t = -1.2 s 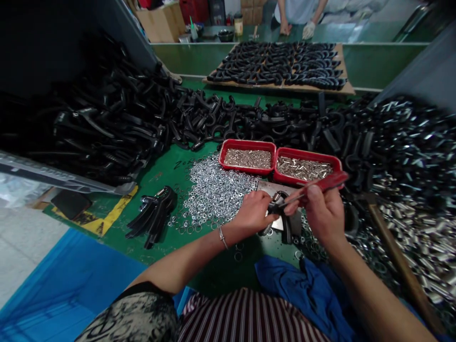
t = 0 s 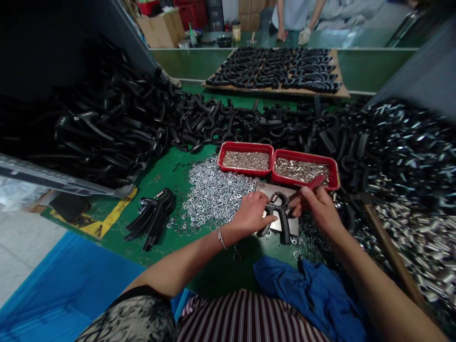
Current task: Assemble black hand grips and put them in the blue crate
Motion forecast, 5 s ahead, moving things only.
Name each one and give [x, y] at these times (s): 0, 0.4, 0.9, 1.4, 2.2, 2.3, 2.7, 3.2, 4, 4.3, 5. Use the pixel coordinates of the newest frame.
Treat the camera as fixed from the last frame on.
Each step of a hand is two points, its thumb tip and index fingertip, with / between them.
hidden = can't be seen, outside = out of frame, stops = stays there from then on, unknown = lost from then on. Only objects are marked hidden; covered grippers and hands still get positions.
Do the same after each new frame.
red-handled screwdriver: [308, 188] [318, 218] stops
wooden-handled hammer: [389, 245] [389, 245] [389, 245] [389, 245] [389, 245] [389, 245] [387, 236] [358, 229] [313, 218] [339, 223] [334, 222]
left hand: [277, 218]/[271, 203] [253, 169]/[255, 168] [238, 159]/[238, 160] [238, 161]/[237, 159] [277, 204]/[273, 204] [279, 205]/[274, 205] [276, 207]/[273, 206] [246, 160]/[246, 160] [270, 179]/[270, 180] [278, 188]/[278, 190] [282, 197]/[276, 192]
right hand: [304, 187]/[302, 190] [313, 188]/[314, 188] [258, 161]/[258, 161] [277, 178]/[280, 180] [283, 213]/[279, 207] [288, 213]/[284, 203] [382, 239]/[381, 229] unknown

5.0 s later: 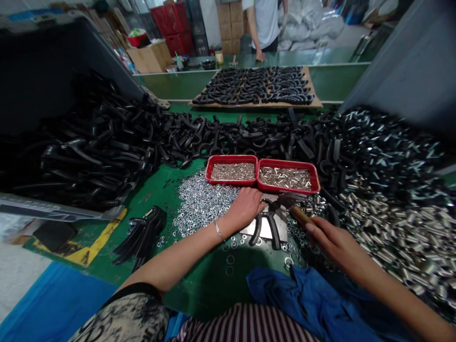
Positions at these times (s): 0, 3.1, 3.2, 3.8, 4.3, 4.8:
wooden-handled hammer: [310, 225] hidden [392, 271] stops
left hand: [267, 204]/[261, 200] [208, 189]/[209, 190] [209, 191]/[211, 192] [249, 220]/[249, 214] [269, 227]/[266, 226] [271, 224]/[268, 224]
right hand: [308, 226]/[305, 228] [326, 208]/[324, 206] [310, 215]/[307, 211] [286, 225]/[284, 224] [274, 228]/[273, 229] [278, 225]/[278, 228]

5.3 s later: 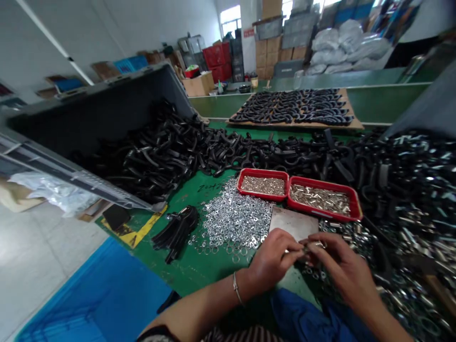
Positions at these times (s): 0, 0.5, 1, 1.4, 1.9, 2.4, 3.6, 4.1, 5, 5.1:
black grip handle with barrel head: hidden hidden [268, 219] [286, 243] [277, 235] [284, 240] [297, 241] [285, 231] [288, 244] [288, 246]
shiny metal sleeve: hidden hidden hidden [311, 242] [281, 217] [287, 214] [292, 221] [282, 210] [278, 218] [283, 219]
left hand: [302, 256]/[303, 253] [218, 170]/[221, 172] [272, 222]/[276, 209] [300, 252]/[297, 235] [292, 227]/[290, 231] [296, 221]/[294, 227] [300, 226]/[300, 227] [296, 217]/[296, 222] [292, 220]/[291, 226] [296, 224]/[294, 228]
right hand: [311, 244]/[310, 239] [313, 244]/[309, 241] [315, 240]/[316, 239] [313, 243]/[311, 243] [338, 249]/[334, 247] [354, 239]/[355, 242] [307, 242]/[311, 239] [388, 230]/[391, 230] [306, 245]/[306, 237] [310, 249]/[307, 240]

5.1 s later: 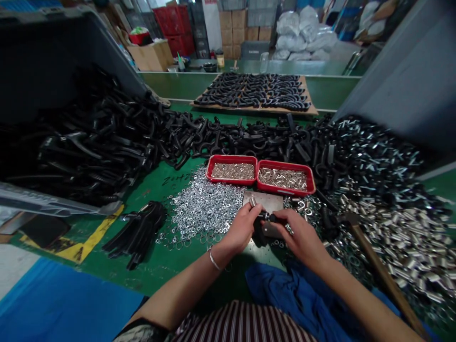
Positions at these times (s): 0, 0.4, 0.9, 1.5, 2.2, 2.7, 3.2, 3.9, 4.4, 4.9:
wooden-handled hammer: [375, 259] [375, 259] [375, 259] [375, 259] [375, 259] [386, 262] [394, 244] [306, 232] [306, 229] [299, 225]
black grip handle with barrel head: [259, 225] [264, 220] [264, 229] [261, 240] [268, 211] [250, 212] [250, 212] [260, 215] [261, 218] [258, 214]
shiny metal sleeve: [252, 201] [259, 205] [259, 214] [256, 226] hidden hidden hidden hidden hidden hidden
left hand: [263, 204]/[262, 209] [268, 209]/[266, 211] [267, 216]/[267, 217] [261, 226]/[262, 228] [275, 214]/[271, 210] [270, 174]/[269, 179] [275, 177]/[276, 179] [261, 204]/[260, 206] [267, 211]/[263, 207] [263, 227]/[260, 199]
right hand: [276, 225]/[273, 217] [271, 219]/[275, 230] [273, 223]/[267, 242] [265, 236]/[269, 248] [296, 208]/[295, 204] [375, 249]/[373, 246] [386, 244]/[389, 240] [301, 231]/[298, 231] [301, 231]/[297, 230] [295, 222]/[293, 221]

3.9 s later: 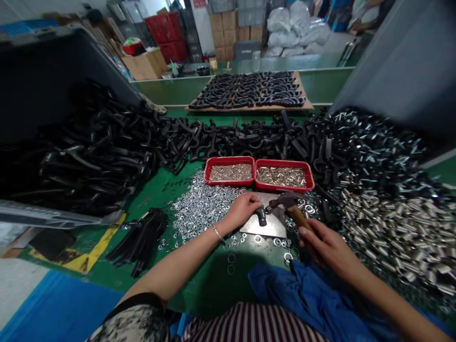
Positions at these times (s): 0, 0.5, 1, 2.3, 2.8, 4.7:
wooden-handled hammer: [306, 229] [306, 226] [299, 222] [328, 236] stops
black grip handle with barrel head: [260, 215] [262, 217] [258, 213] [267, 230] [282, 241] hidden
left hand: [260, 204]/[259, 205] [266, 210]/[262, 206] [263, 227]/[258, 199] [203, 143]/[196, 129] [255, 204]/[255, 208] unknown
right hand: [300, 229]/[298, 229] [300, 229]/[297, 228] [295, 220]/[293, 218] [278, 218]/[273, 218] [280, 220]/[278, 219] [307, 211]/[295, 205]

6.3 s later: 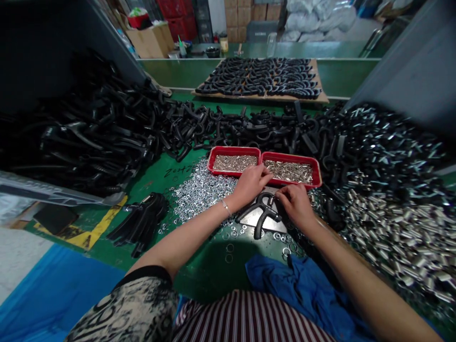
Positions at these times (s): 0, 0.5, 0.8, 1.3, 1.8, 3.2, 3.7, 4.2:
wooden-handled hammer: [324, 226] [319, 221] [317, 218] [305, 217] [376, 222] hidden [349, 237] [349, 237]
black grip handle with barrel head: [264, 219] [262, 219] [263, 219] [272, 215] [257, 213] stops
black hooked grip lever: [255, 205] [263, 198] [264, 198] [263, 199] [273, 211] stops
left hand: [273, 176]/[269, 178] [265, 200]/[260, 203] [266, 202]/[261, 202] [273, 226]/[266, 209] [257, 209]/[256, 189] [228, 158]/[231, 161] [229, 161]/[231, 162] [239, 181]/[237, 179]
right hand: [277, 193]/[279, 196] [283, 199]/[287, 196] [311, 220]/[323, 222] [299, 214]/[299, 214] [344, 205]/[345, 198] unknown

